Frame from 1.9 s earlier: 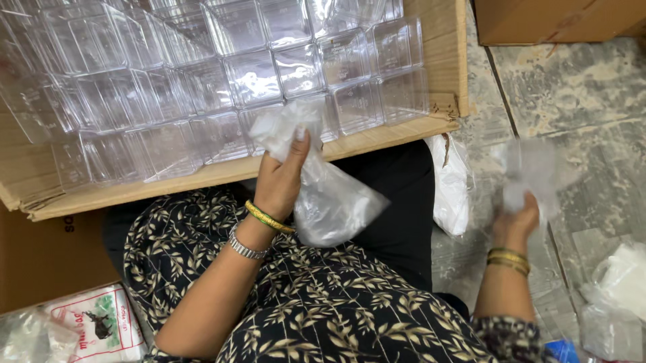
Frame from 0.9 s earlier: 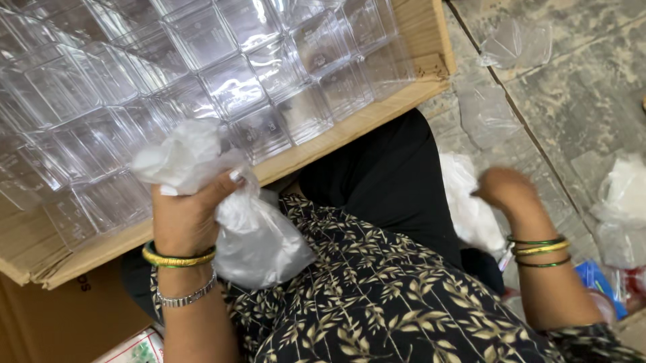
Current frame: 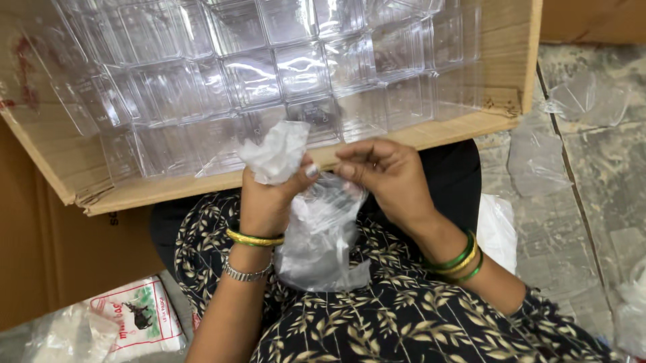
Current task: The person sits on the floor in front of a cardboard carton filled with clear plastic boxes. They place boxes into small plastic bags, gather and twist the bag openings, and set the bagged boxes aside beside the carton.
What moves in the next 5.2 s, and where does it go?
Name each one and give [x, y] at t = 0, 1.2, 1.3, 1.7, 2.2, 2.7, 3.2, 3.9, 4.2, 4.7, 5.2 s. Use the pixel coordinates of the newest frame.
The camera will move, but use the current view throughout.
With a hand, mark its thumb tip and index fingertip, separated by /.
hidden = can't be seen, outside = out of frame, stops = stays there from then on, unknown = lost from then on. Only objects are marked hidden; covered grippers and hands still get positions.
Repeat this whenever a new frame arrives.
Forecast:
bunch of plastic bags: [303, 207] [279, 46] [281, 37] [290, 38] [333, 131] [360, 161] [358, 159] [347, 179] [337, 168] [320, 157] [300, 105]
small clear plastic bag: [331, 207] [343, 30] outside [333, 16] [380, 112] [563, 122] [568, 122] [529, 154] stops
small clear plastic bag: hidden hidden hidden hidden hidden hidden hidden [362, 149] [351, 150] [344, 143] [352, 87]
left hand: [312, 170]/[303, 156] outside outside outside [334, 61]/[330, 66] [363, 100]/[366, 104] [370, 108]/[360, 85] [351, 128]/[340, 104] [332, 124]/[315, 100] [316, 99]/[316, 87] [293, 39]/[287, 41]
right hand: [343, 169]/[341, 153] outside outside outside [414, 65]/[378, 60] [623, 133]/[617, 122] [551, 131]/[595, 121] [381, 114]/[381, 108] [358, 107]/[358, 99] [366, 92]/[357, 102] [344, 9]/outside

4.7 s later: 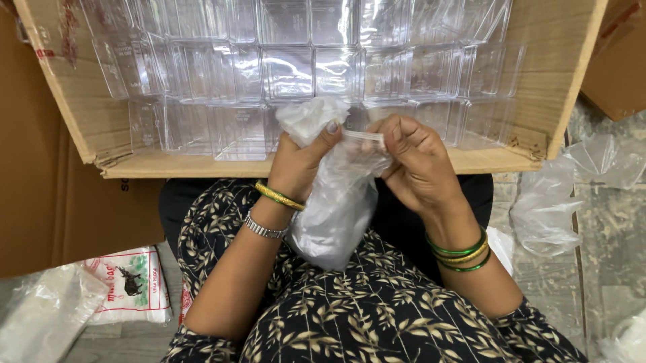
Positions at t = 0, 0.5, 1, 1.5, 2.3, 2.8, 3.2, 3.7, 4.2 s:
bunch of plastic bags: [328, 187] [316, 119] [323, 123] [366, 180] [393, 187] [356, 190] [331, 178] [293, 143] [273, 63]
small clear plastic bag: [355, 166] [374, 106] [355, 85] [416, 222] [555, 195] [559, 207] stops
small clear plastic bag: hidden hidden hidden hidden hidden [376, 170] [350, 163] [325, 124] [308, 8]
left hand: [335, 125]/[337, 110] [321, 49]/[314, 50] [328, 47]/[328, 53] [397, 143]/[388, 129] [410, 142]/[408, 122] [376, 145]/[370, 121] [345, 137]/[337, 115] [301, 75]/[306, 69] outside
right hand: [392, 127]/[379, 135] [381, 28]/[391, 14] [388, 57]/[382, 30] [447, 187]/[421, 187] [609, 200]/[641, 216] [394, 142]/[409, 135] [374, 122]/[377, 117] [363, 63]/[352, 73] outside

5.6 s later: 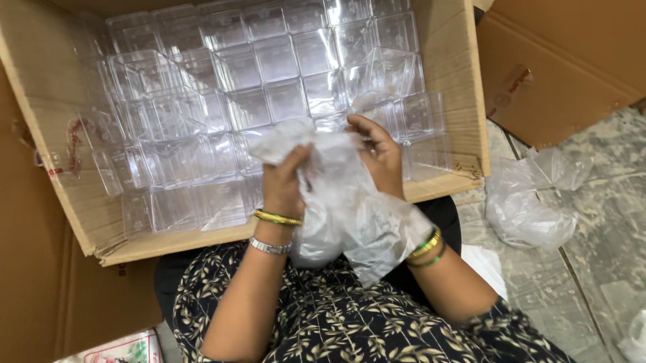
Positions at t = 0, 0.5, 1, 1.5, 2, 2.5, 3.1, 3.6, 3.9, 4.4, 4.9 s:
bunch of plastic bags: [313, 197] [357, 247] [379, 241] [368, 221] [326, 226] [277, 237] [260, 179] [273, 195] [301, 221] [329, 237] [336, 237]
small clear plastic bag: [373, 217] [379, 216] [496, 206] [546, 180] [528, 179] stops
small clear plastic bag: hidden hidden hidden hidden [336, 208] [275, 206] [260, 145] [289, 168] [353, 199] [363, 206] [379, 214]
left hand: [304, 147]/[305, 136] [369, 183]/[366, 172] [393, 184]/[390, 188] [369, 177]/[371, 163] [321, 182]/[313, 169] [253, 185]/[269, 184] [239, 141]/[223, 127] [256, 143]/[266, 145] [304, 164]/[300, 162] [333, 180]/[334, 176] [338, 180]/[333, 169]
right hand: [348, 144]/[349, 118] [421, 191]/[403, 170] [525, 225]/[519, 187] [538, 199]/[588, 205] [344, 178]/[360, 177] [295, 150]/[293, 163] [272, 122]/[264, 115] [321, 128]/[311, 106] [363, 175]/[339, 169] [393, 177]/[368, 163] [384, 194]/[365, 171]

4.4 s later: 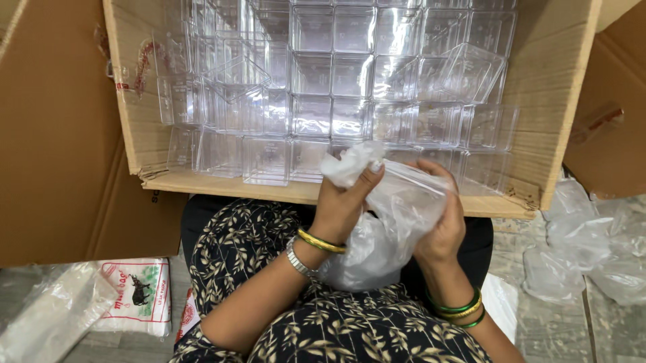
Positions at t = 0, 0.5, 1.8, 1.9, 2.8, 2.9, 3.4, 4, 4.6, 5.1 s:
bunch of plastic bags: [358, 227] [364, 229] [376, 210] [374, 213] [290, 220] [273, 211] [235, 136] [188, 149] [300, 213] [321, 228]
small clear plastic bag: [409, 207] [423, 219] [596, 230] [596, 230] hidden hidden hidden hidden hidden hidden
small clear plastic bag: hidden hidden hidden hidden [315, 216] [306, 197] [246, 85] [234, 148] [345, 178] [335, 182]
clear plastic box: [240, 69] [240, 69] [240, 69] [240, 69] [240, 69] [240, 69] [243, 55] [246, 36] [338, 113] [329, 132]
left hand: [381, 171]/[380, 166] [383, 171]/[380, 160] [385, 158]/[378, 148] [383, 161]/[373, 143] [272, 167]/[289, 165] [246, 153]/[266, 154] [217, 93]/[212, 107] [172, 117]/[161, 103] [282, 131]/[312, 140] [284, 131]/[332, 143]
right hand: [447, 185]/[423, 163] [434, 201]/[417, 170] [533, 184]/[537, 185] [437, 180]/[442, 180] [317, 139]/[312, 148] [339, 116]/[334, 128] [252, 52]/[250, 23] [262, 35]/[260, 10] [372, 95]/[369, 94] [330, 198]/[337, 159]

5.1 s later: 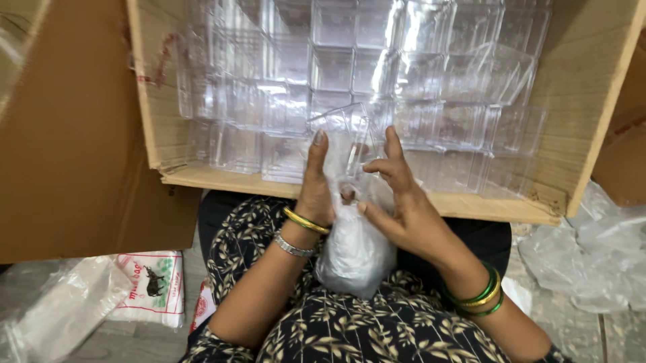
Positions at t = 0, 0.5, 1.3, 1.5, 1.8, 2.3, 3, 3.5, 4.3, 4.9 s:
bunch of plastic bags: [351, 232] [337, 219] [333, 225] [301, 206] [297, 205] [319, 190] [355, 209] [382, 216] [377, 206] [362, 202]
small clear plastic bag: [365, 187] [385, 177] [382, 208] [381, 195] [345, 205] [373, 227] [392, 172] [463, 217] [549, 262] [553, 243]
clear plastic box: [363, 136] [428, 128] [381, 171] [449, 123] [394, 157] [401, 167] hidden hidden hidden hidden
left hand: [318, 134]/[362, 147] [360, 155]/[361, 144] [367, 186]/[361, 155] [337, 203]/[336, 181] [311, 227]/[323, 217] [351, 191]/[360, 158] [372, 139]/[370, 143] [419, 160]/[418, 151] [430, 197]/[429, 190] [408, 201]/[409, 183]
right hand: [361, 203]/[371, 164] [412, 167]/[449, 109] [371, 199]/[402, 120] [421, 141]/[472, 104] [372, 172]/[411, 132] [407, 237]/[394, 225] [427, 159]/[416, 145] [467, 208]/[459, 190] [586, 254]/[578, 249] [509, 241]/[559, 232]

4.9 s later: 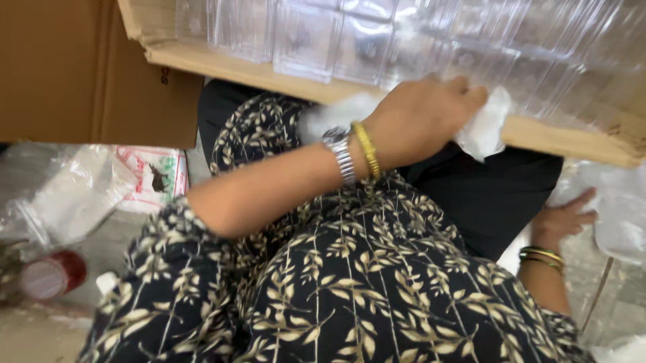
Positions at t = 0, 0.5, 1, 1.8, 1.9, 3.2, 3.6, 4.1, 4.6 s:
bunch of plastic bags: [399, 119] [277, 88] [258, 82] [387, 136] [385, 135] [367, 110] [372, 126] [395, 150] [378, 145]
small clear plastic bag: hidden hidden hidden [410, 151] [422, 148] [408, 94] [433, 103] [425, 204] [613, 199]
left hand: [461, 124]/[469, 100] [270, 37]/[261, 20] [254, 17]/[258, 8] [401, 74]/[392, 49] [402, 89]/[395, 56] [384, 28]/[369, 29] [406, 41]/[407, 40] [444, 89]/[436, 85] [412, 70]/[397, 61]
right hand: [544, 183]/[609, 180] [550, 39]/[577, 22] [334, 49]/outside [445, 80]/[461, 55] [459, 71]/[474, 51] [447, 40]/[446, 28] [485, 55]/[461, 40] [481, 158]/[456, 149] [639, 206]/[633, 202]

